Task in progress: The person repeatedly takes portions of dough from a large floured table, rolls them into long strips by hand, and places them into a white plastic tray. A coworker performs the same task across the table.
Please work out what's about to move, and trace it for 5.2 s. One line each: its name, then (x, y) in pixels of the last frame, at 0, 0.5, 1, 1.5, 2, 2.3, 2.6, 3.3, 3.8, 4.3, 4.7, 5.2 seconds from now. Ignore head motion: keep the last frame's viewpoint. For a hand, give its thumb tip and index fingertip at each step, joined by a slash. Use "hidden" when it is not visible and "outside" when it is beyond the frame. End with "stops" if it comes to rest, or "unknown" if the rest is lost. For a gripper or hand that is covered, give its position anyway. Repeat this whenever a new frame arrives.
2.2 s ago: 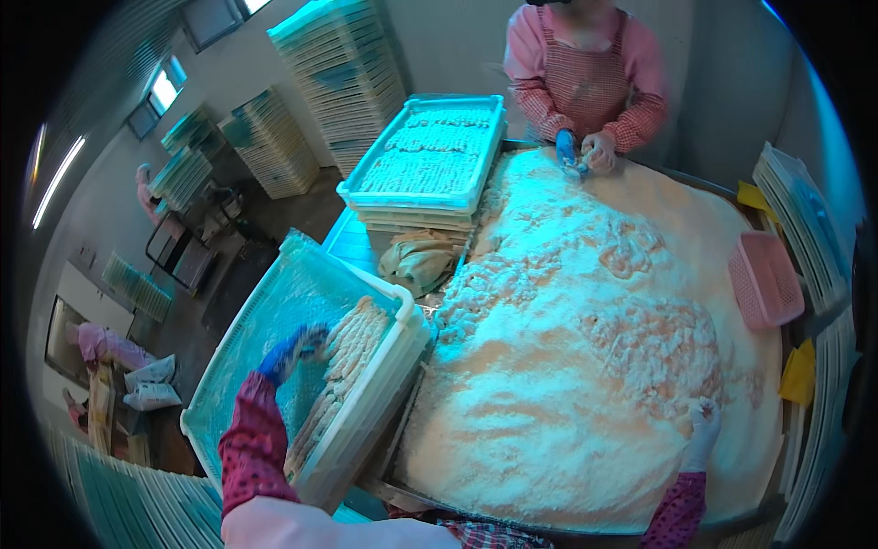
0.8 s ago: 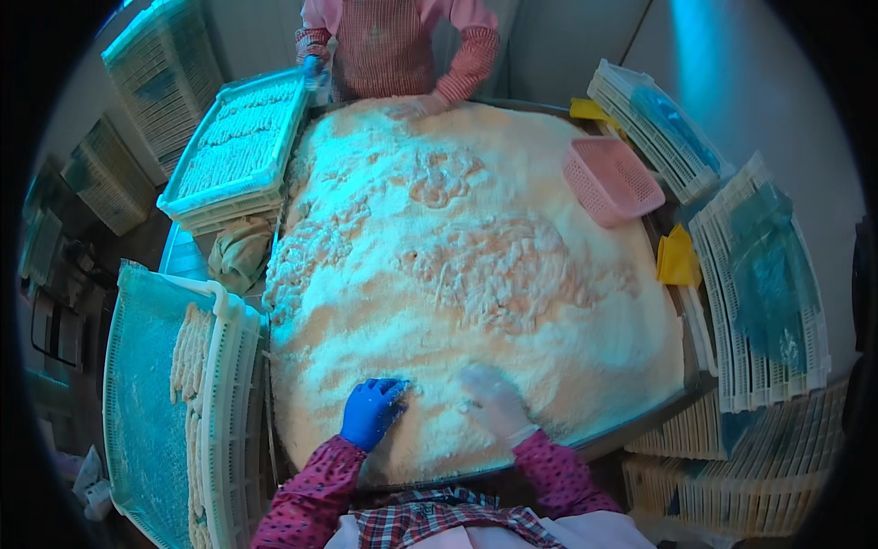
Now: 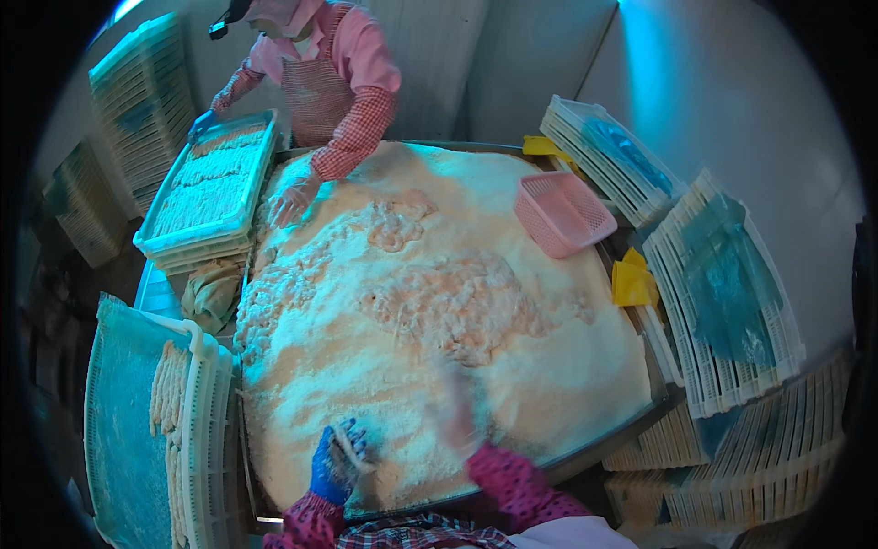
floured dough strip: (348, 449) (118, 513) (159, 544) (159, 544) (159, 544) (159, 544) (159, 544) (159, 544) (159, 544) (159, 544) hidden hidden
floured dough strip: hidden (515, 363) (414, 413) (437, 421) (414, 441) (400, 428) (423, 412) (299, 448) (337, 448) (349, 449) (354, 433) (324, 452)
left hand: (324, 426)/(350, 419) (106, 507)/(111, 486) (187, 486)/(176, 457) (371, 439)/(366, 409) (405, 467)/(408, 433) (326, 422)/(326, 404) (333, 444)/(331, 429) (284, 428)/(295, 421) (326, 484)/(302, 438) (326, 423)/(355, 416) (342, 413)/(352, 410) (306, 424)/(328, 429)
right hand: (422, 396)/(433, 361) (525, 361)/(521, 354) (425, 449)/(408, 408) (432, 428)/(432, 418) (427, 453)/(422, 436) (421, 437)/(411, 423) (423, 417)/(418, 400) (391, 433)/(386, 424) (314, 490)/(291, 447) (333, 437)/(331, 397) (405, 429)/(413, 395) (418, 401)/(432, 370)

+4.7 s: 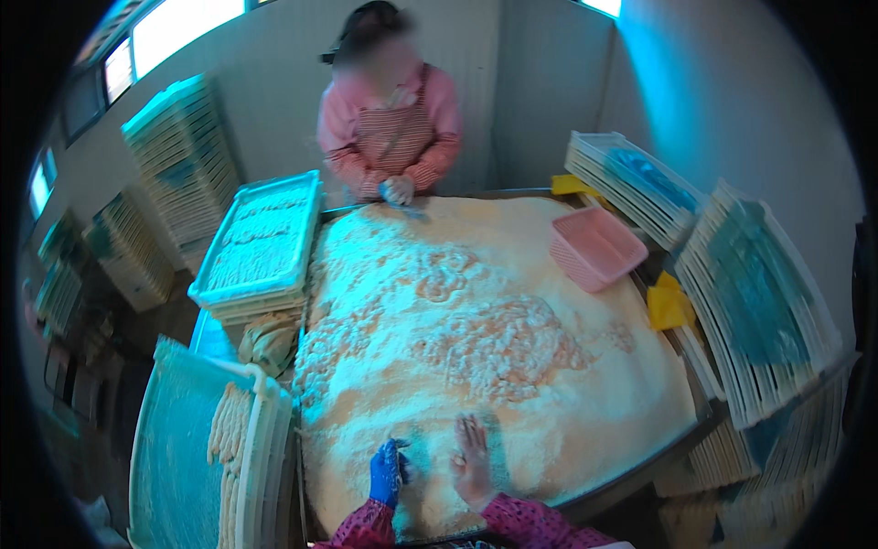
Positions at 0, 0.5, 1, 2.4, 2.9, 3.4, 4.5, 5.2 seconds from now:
floured dough strip: (405, 463) (378, 482) (168, 533) hidden outside stops
floured dough strip: hidden hidden (549, 369) (530, 401) (501, 418) (541, 387) (457, 445) (447, 450)
left hand: (392, 446)/(401, 442) (358, 458)/(379, 461) (160, 533)/(171, 523) (409, 465)/(422, 456) (441, 472)/(450, 454) (400, 465)/(407, 454) (379, 465)/(374, 446) (435, 459)/(430, 450)
right hand: (452, 451)/(456, 419) (461, 424)/(471, 393) (550, 374)/(549, 368) (518, 409)/(519, 400) (497, 427)/(499, 416) (530, 391)/(536, 380) (463, 448)/(461, 437) (459, 451)/(458, 443)

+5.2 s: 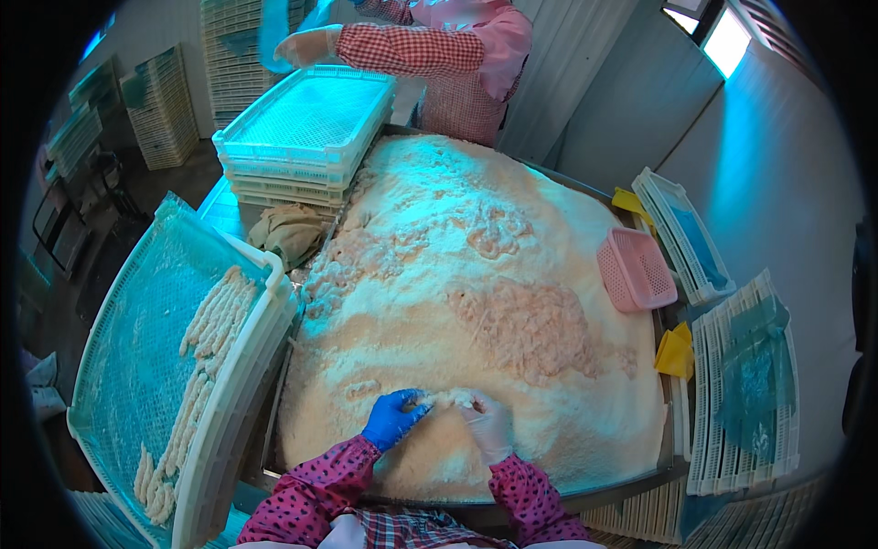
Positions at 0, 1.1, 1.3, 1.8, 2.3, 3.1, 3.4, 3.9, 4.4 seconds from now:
floured dough strip: (443, 399) (428, 389) (424, 418) (318, 404) (186, 393) hidden hidden hidden hidden
floured dough strip: hidden hidden hidden hidden hidden (484, 401) (399, 384) (402, 404) (401, 426)
left hand: (428, 405)/(422, 393) (414, 387)/(411, 376) (418, 401)/(433, 388) (292, 382)/(325, 374) (175, 389)/(184, 375) (363, 369)/(364, 354) (402, 387)/(397, 366) (378, 380)/(409, 375) (376, 417)/(385, 379)
right hand: (457, 404)/(456, 395) (455, 400)/(460, 374) (433, 399)/(438, 365) (368, 416)/(358, 399) (373, 424)/(359, 417) (486, 405)/(488, 387) (462, 398)/(464, 379) (417, 428)/(414, 412) (386, 442)/(386, 399)

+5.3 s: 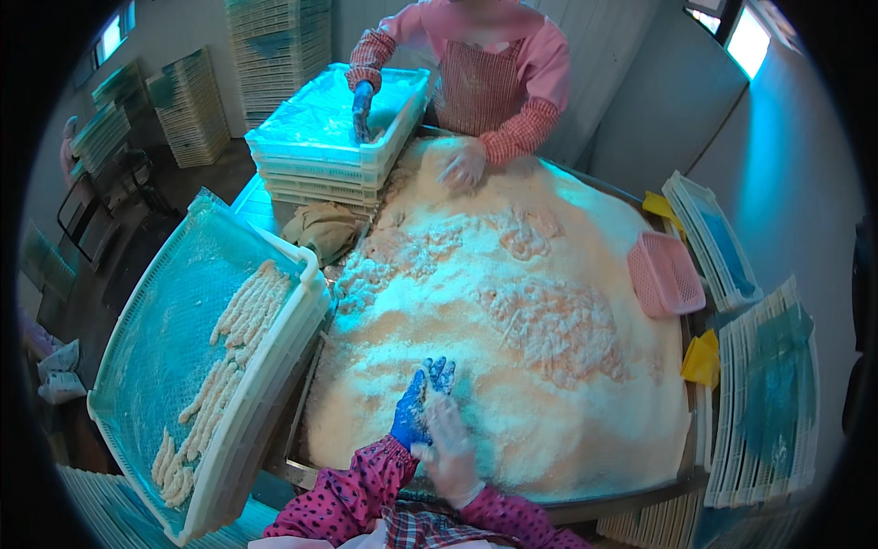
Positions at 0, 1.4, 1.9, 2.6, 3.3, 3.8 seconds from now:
floured dough strip: (434, 409) (436, 406) (427, 414) (228, 286) stops
floured dough strip: hidden hidden hidden (550, 376) (505, 413) (565, 392)
left hand: (421, 375)/(433, 359) (441, 429)/(437, 396) (396, 389)/(429, 379) (216, 253)/(230, 245) (437, 435)/(442, 390) (472, 420)/(487, 411)
right hand: (424, 435)/(434, 404) (434, 468)/(462, 402) (457, 416)/(498, 374) (540, 381)/(551, 368) (497, 438)/(504, 410) (560, 396)/(569, 384)

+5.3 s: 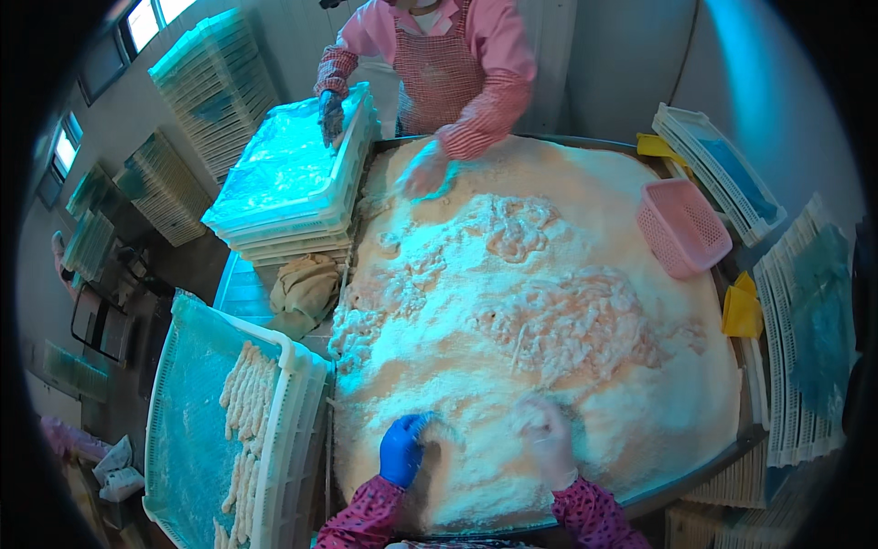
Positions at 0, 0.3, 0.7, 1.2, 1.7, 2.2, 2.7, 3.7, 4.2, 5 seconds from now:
floured dough strip: (521, 417) (545, 430) (515, 429) (479, 434) (432, 449) (467, 452) (456, 461) (460, 462) (418, 473) (225, 537)
left hand: (435, 442)/(431, 416) (413, 436)/(420, 418) (428, 429)/(431, 413) (450, 459)/(454, 436) (420, 426)/(435, 410) (434, 473)/(423, 442) (439, 429)/(468, 413) (448, 458)/(453, 417) (397, 451)/(424, 441) (200, 501)/(205, 487)
right hand: (523, 427)/(523, 406) (542, 439)/(543, 425) (518, 428)/(513, 407) (516, 433)/(503, 420) (517, 440)/(513, 423) (458, 461)/(446, 424) (463, 465)/(450, 420) (443, 488)/(440, 442) (551, 356)/(551, 342) (544, 338)/(551, 330)

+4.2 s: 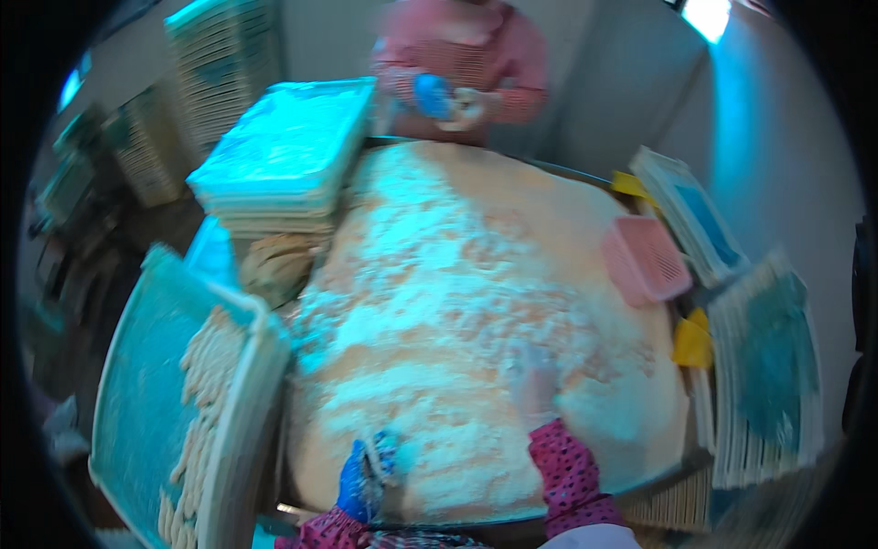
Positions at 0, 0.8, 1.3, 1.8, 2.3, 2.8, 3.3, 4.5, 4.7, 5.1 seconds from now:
floured dough strip: (376, 460) (166, 509) (156, 488) stops
floured dough strip: hidden (520, 340) (534, 352) (452, 416) (474, 430) (434, 410) (416, 406) (418, 451) (411, 447) (303, 403)
left hand: (354, 437)/(381, 430) (143, 466)/(149, 452) (353, 465)/(347, 432) (408, 432)/(408, 407) (357, 415)/(340, 380) (396, 410)/(397, 382) (414, 435)/(404, 404) (432, 463)/(433, 434) (403, 457)/(407, 434) (279, 405)/(303, 385)
right hand: (511, 364)/(513, 351) (505, 347)/(512, 340) (521, 357)/(526, 350) (457, 429)/(477, 403) (461, 446)/(462, 429) (451, 420)/(455, 407) (425, 409)/(435, 385) (406, 449)/(401, 419) (390, 466)/(380, 425) (439, 420)/(440, 406)

